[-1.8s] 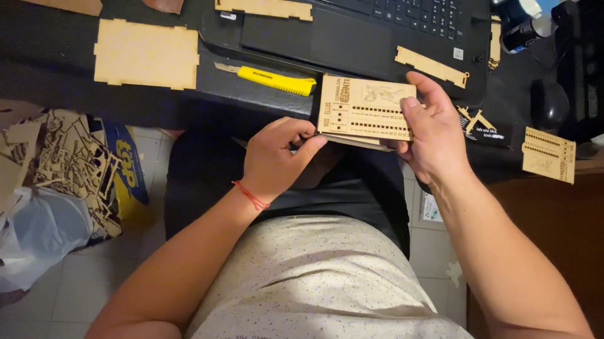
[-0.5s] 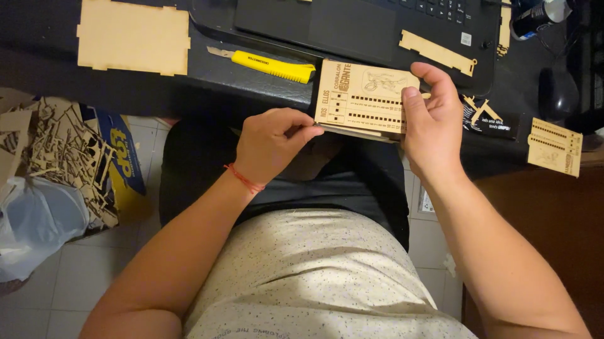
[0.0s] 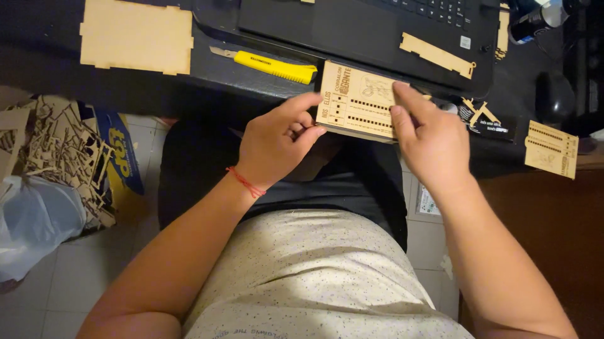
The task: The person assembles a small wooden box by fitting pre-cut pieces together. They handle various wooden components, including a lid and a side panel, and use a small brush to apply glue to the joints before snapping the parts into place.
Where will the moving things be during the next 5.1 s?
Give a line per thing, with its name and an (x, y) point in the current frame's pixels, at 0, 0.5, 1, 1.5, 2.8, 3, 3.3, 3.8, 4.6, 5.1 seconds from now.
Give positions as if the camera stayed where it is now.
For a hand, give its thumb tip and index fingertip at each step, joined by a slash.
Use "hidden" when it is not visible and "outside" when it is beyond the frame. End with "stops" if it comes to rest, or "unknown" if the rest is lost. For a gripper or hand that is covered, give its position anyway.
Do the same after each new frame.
engraved wooden box: (363, 102) (371, 116) (389, 163) (456, 230) (478, 286) (486, 296) (476, 297) (456, 245) (443, 264) (463, 245)
left hand: (321, 128)/(319, 99) (327, 148)/(332, 127) (370, 187)/(412, 132) (432, 264)/(442, 169) (514, 284)/(533, 259) (517, 296)/(538, 272) (508, 290)/(517, 265) (442, 246)/(464, 220) (434, 251)/(448, 246) (434, 274)/(438, 165)
right hand: (395, 109)/(394, 87) (403, 135)/(447, 97) (407, 177)/(416, 143) (456, 321)/(515, 161) outside/(480, 298) outside/(503, 306) outside/(489, 304) (455, 288)/(468, 246) (505, 250)/(476, 228) (518, 248)/(536, 241)

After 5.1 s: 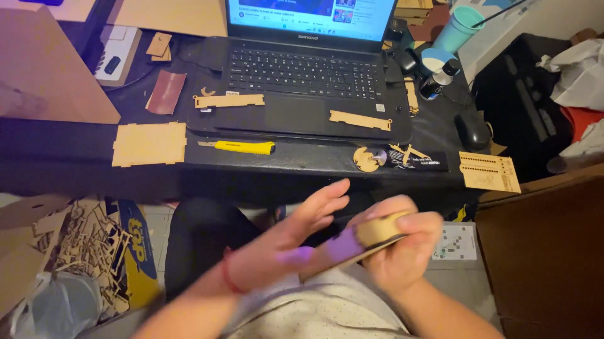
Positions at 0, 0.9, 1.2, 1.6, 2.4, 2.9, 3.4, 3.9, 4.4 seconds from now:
engraved wooden box: (357, 245) (353, 198) (353, 199) (359, 206) (363, 222) (348, 227) stops
left hand: (318, 258)/(341, 196) (325, 245)/(329, 182) (325, 251)/(325, 177) (341, 255)/(335, 179) (340, 270)/(334, 249) (331, 240)/(310, 196) (324, 215)/(331, 201) (314, 213)/(334, 199) (307, 208)/(336, 199)
right hand: (390, 239)/(401, 232) (398, 214)/(399, 187) (395, 232)/(412, 196) (390, 257)/(445, 176) (380, 273)/(389, 237) (366, 262)/(383, 218) (396, 208)/(392, 199) stops

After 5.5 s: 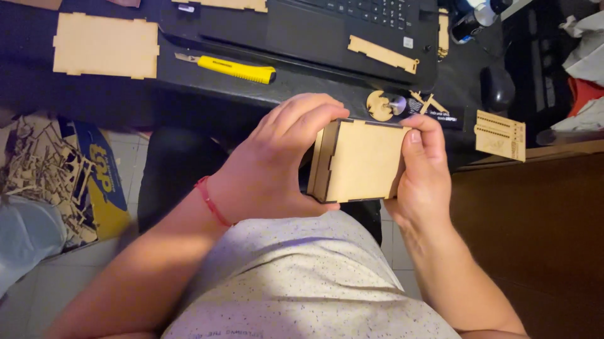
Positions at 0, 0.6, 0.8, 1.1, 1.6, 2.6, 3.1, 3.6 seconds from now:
engraved wooden box: (360, 161) (367, 158) (366, 156) (373, 169) (341, 212) (267, 192) (181, 145) (170, 137)
left hand: (334, 207)/(345, 115) (336, 198)/(340, 155) (332, 188)/(337, 153) (341, 196)/(348, 163) (311, 216)/(321, 192) (244, 194)/(254, 153) (162, 201)/(170, 155) (152, 170)/(160, 160)
right hand: (413, 129)/(407, 128) (417, 208)/(440, 184) (421, 191)/(435, 185) (448, 196)/(413, 190) (388, 282)/(344, 204) unknown

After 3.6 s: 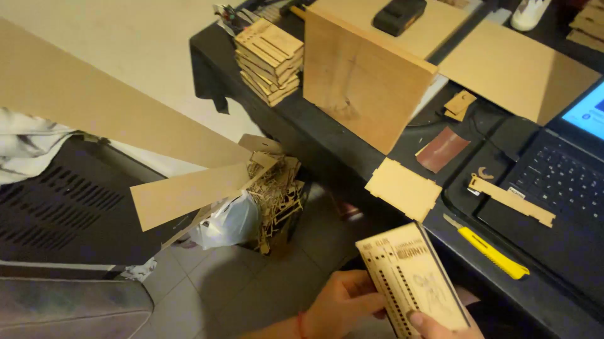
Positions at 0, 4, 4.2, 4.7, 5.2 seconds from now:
left hand: (390, 300)/(396, 293) (361, 272)/(352, 249) (364, 279)/(366, 248) (390, 296)/(392, 268) (380, 221)/(377, 210)
right hand: (410, 314)/(404, 271) outside outside outside outside

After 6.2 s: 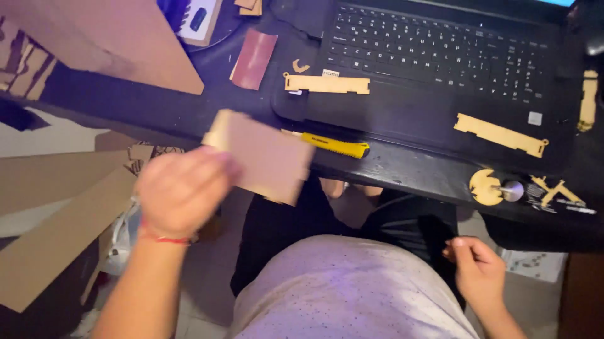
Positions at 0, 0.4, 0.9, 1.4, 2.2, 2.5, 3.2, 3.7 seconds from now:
plain wooden panel with tabs: (259, 157) (460, 172) outside outside (392, 179) (393, 180) (410, 181) (405, 176)
yellow utility knife: (328, 143) hidden hidden hidden (328, 151) (314, 141) (300, 141) (300, 141)
left hand: (230, 171)/(239, 171) (404, 204)/(434, 198) (500, 176)/(491, 158) (524, 257)/(495, 239) (314, 155)/(321, 147) (304, 148)/(306, 143) (379, 204)/(377, 203) (299, 100)/(295, 91)
right hand: (459, 240)/(449, 245) (485, 229)/(456, 243) outside outside (408, 206)/(403, 206) (405, 209)/(400, 209) (548, 233)/(548, 221) (561, 188)/(567, 179)

